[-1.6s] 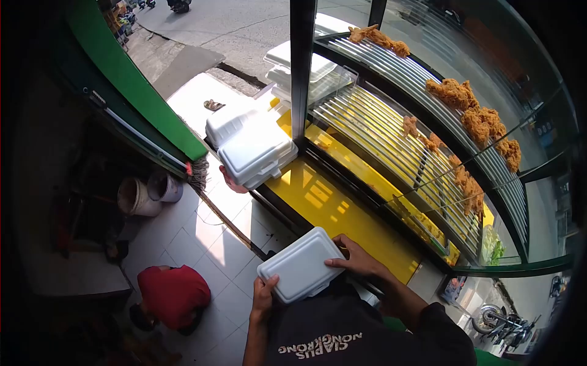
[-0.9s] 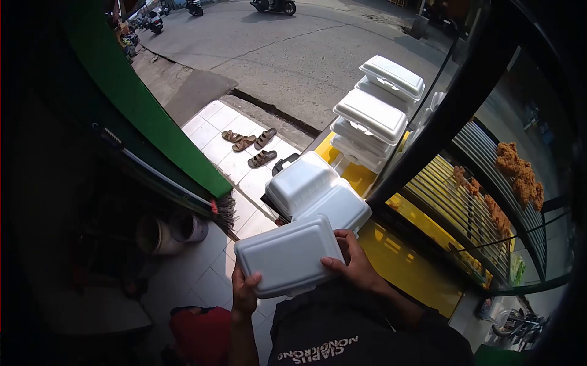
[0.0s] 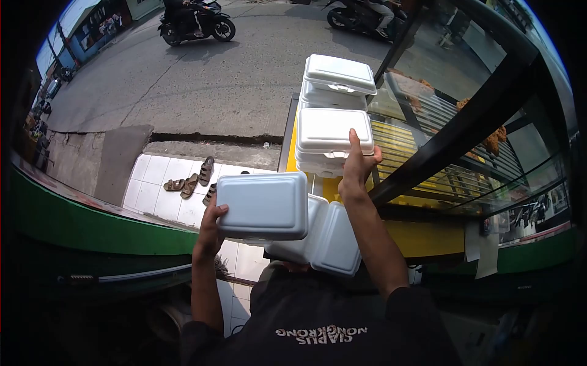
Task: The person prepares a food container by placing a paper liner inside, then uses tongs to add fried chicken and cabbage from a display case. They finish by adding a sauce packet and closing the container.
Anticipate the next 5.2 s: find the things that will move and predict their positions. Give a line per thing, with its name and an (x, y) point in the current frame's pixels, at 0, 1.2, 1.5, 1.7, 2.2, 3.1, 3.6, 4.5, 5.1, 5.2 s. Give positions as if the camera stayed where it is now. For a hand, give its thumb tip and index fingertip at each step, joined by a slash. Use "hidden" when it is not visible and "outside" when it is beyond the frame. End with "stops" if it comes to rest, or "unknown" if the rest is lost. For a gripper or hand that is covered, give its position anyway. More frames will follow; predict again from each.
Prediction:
closed white foam container: (262, 207) (298, 147) (321, 143) (324, 141) (325, 139) stops
closed white foam container: (335, 131) (339, 111) stops
open white foam clamshell container: (317, 234) (317, 234) (317, 234) (317, 234) (317, 234) (305, 229) (308, 227) (372, 287) (430, 305) (444, 275)
left hand: (224, 208)/(227, 188) (277, 135)/(276, 130) (304, 118)/(300, 119) (303, 116)/(302, 118) (292, 110)/(302, 108) (263, 232)/(261, 219) (262, 223)/(259, 209) (348, 269)/(350, 257) (419, 282)/(418, 280) (421, 265)/(417, 263)
right hand: (351, 133)/(373, 147) (371, 122)/(378, 134) (372, 123)/(378, 133) (367, 117)/(377, 130) (367, 120)/(381, 132) (332, 244)/(356, 228) (335, 239)/(362, 228) (406, 305)/(396, 293) (444, 317)/(438, 304) (460, 294)/(450, 283)

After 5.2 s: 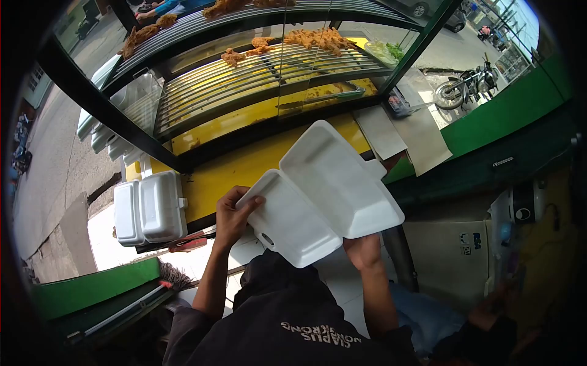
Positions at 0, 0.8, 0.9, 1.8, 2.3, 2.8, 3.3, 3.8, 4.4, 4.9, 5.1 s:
open white foam clamshell container: (316, 197) (315, 151) (317, 151) (315, 154) (315, 156) (308, 157) (313, 151) (301, 157) stops
sliding glass door: (347, 57) (347, 57) (347, 57) (346, 37) (285, 39) (244, 40) (239, 52) stops
brown paper liner: (379, 133) (379, 133) (379, 133) (379, 133) (379, 133) (379, 133) (379, 133) (379, 133) (379, 125) (382, 121) (386, 133)
left hand: (260, 199)/(258, 197) (275, 140)/(263, 133) (276, 144)/(261, 137) (270, 151)/(250, 144) (265, 155)/(246, 148) (273, 155)/(251, 146) (273, 160)/(249, 153) (352, 136)/(343, 123) (394, 147)/(388, 128) (382, 121)/(377, 118) (354, 123)/(361, 115)
right hand: (370, 213)/(350, 202) (361, 145)/(366, 138) (359, 142)/(363, 136) (413, 40)/(411, 35) (351, 48)/(361, 29) (284, 82)/(296, 32) (352, 124)/(352, 106) (392, 157)/(380, 135) (399, 136)/(394, 134) (406, 116)/(395, 114) (399, 122)/(393, 110)

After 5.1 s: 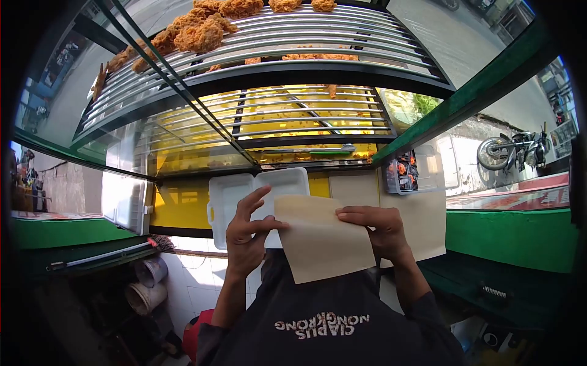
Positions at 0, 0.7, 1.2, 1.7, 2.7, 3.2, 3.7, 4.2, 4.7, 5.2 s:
open white foam clamshell container: (252, 201) (252, 201) (252, 201) (252, 201) (252, 201) (252, 201) (252, 201) (252, 201) (252, 201) (260, 214)
brown paper liner: (324, 237) (275, 211) (284, 207) (287, 207) (288, 211) (286, 212) (287, 213) (284, 205) (283, 208) (282, 210)
left hand: (274, 219)/(284, 214) (262, 212)/(259, 199) (266, 211)/(258, 204) (289, 214)/(283, 187) (281, 222)/(283, 190) (281, 226)/(282, 191) (272, 225)/(280, 189) (272, 229)/(283, 215) (270, 232)/(275, 212) (269, 254)/(273, 248)
right hand: (344, 233)/(341, 217) (303, 201)/(308, 182) (299, 193)/(307, 197) (299, 198)/(308, 199) (296, 221)/(291, 190) (297, 219)/(290, 191) (300, 226)/(287, 190) (300, 223)/(285, 197) (299, 221)/(286, 199) (303, 198)/(308, 185)

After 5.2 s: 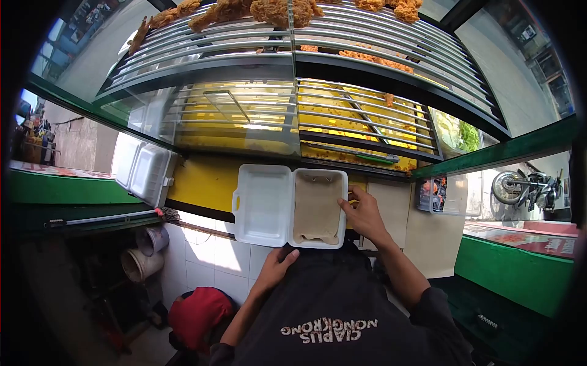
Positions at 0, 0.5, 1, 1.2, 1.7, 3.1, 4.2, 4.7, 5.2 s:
open white foam clamshell container: (291, 207) (269, 213) (271, 214) (268, 215) (271, 212) (276, 206) (279, 207) (275, 210) (297, 213)
brown paper liner: (317, 208) (296, 220) (300, 225) (298, 224) (299, 220) (307, 213) (306, 222) (302, 224) (336, 223)
metal tongs: (361, 113) (361, 113) (354, 117) (347, 140) (386, 195) (402, 189) (346, 220) (384, 243) (484, 241)
small fried chicken piece: (389, 100) (389, 100) (389, 100) (389, 100) (389, 100) (368, 138) (306, 193) (308, 196) (333, 194)
left hand: (297, 250)/(298, 243) (271, 249)/(277, 245) (278, 259)/(283, 247) (278, 261)/(281, 244) (276, 255)/(279, 242) (277, 235)/(288, 232) (281, 241)/(287, 246) (277, 245)/(280, 251) (311, 254)/(312, 248)
right hand: (342, 199)/(347, 187) (342, 172)/(363, 148) (348, 152)/(371, 124) (356, 164)/(371, 162) (407, 244)/(411, 237) (413, 224)/(410, 222) (381, 253)/(389, 225) (401, 285)/(413, 265) (473, 274)/(483, 260)

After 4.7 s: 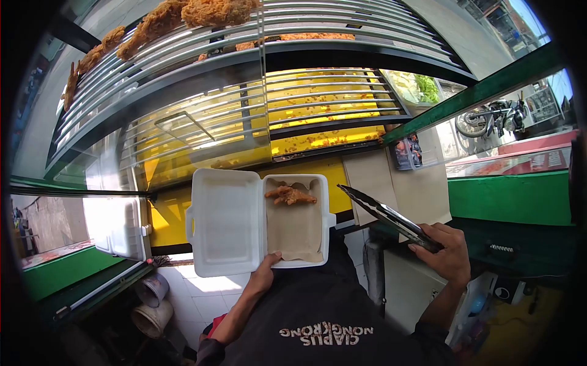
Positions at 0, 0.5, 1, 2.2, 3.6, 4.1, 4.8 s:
open white foam clamshell container: (261, 221) (287, 214) (334, 207) (353, 196) (358, 191) (354, 192) (353, 192)
brown paper liner: (294, 224) (322, 212) (362, 208) (379, 200) (384, 198) (387, 189) (384, 189)
metal tongs: (390, 217) (461, 184) (474, 115) (472, 104) (471, 188) (483, 155) (466, 98)
small fried chicken piece: (290, 195) (312, 184) (356, 181) (374, 172) (377, 167) (372, 166) (371, 166)
green lettuce leaf: hidden hidden hidden (445, 89) (432, 189) (375, 207) (373, 208)
left hand: (278, 254)/(283, 258) (313, 249)/(311, 243) (357, 246)/(350, 238) (370, 239)/(367, 227) (366, 218)/(364, 211) (377, 225)/(362, 209) (369, 227)/(359, 212)
right hand: (415, 248)/(419, 226) (475, 213)/(479, 197) (489, 137)/(492, 124) (487, 121)/(486, 112) (497, 198)/(492, 183) (505, 174)/(504, 159) (481, 116)/(479, 111)

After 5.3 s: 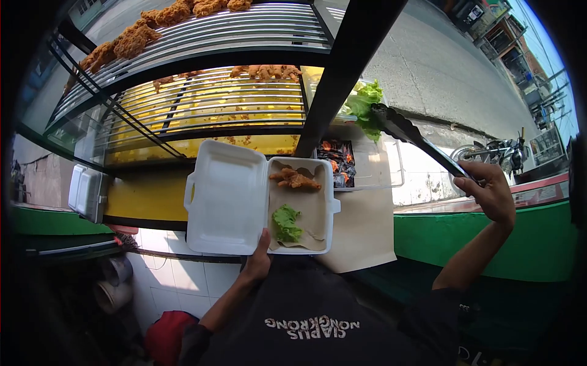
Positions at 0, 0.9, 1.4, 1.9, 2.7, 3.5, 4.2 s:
open white foam clamshell container: (262, 201) (260, 201) (254, 201) (251, 203) (263, 199) (228, 211) (145, 227)
brown paper liner: (305, 209) (295, 196) (289, 192) (283, 193) (295, 191) (257, 200) (166, 213)
metal tongs: (425, 145) (356, 220) (425, 127) (409, 112) (361, 229) (315, 173) (226, 115)
small fried chicken piece: (294, 179) (291, 176) (285, 174) (280, 175) (292, 174) (253, 184) (160, 201)
green lettuce leaf: (366, 115) (297, 218) (293, 216) (290, 216) hidden hidden hidden
green lettuce leaf: hidden hidden hidden (377, 97) (297, 213) (263, 222) (172, 234)
left hand: (260, 229)/(274, 223) (259, 231)/(269, 223) (273, 245)/(258, 222) (273, 246)/(254, 225) (270, 236)/(275, 219) (240, 239)/(240, 227) (145, 249)/(160, 232)
right hand: (456, 180)/(454, 171) (392, 236)/(388, 216) (449, 152)/(459, 138) (431, 131)/(438, 128) (405, 247)/(402, 224) (348, 202)/(357, 189) (234, 153)/(250, 134)

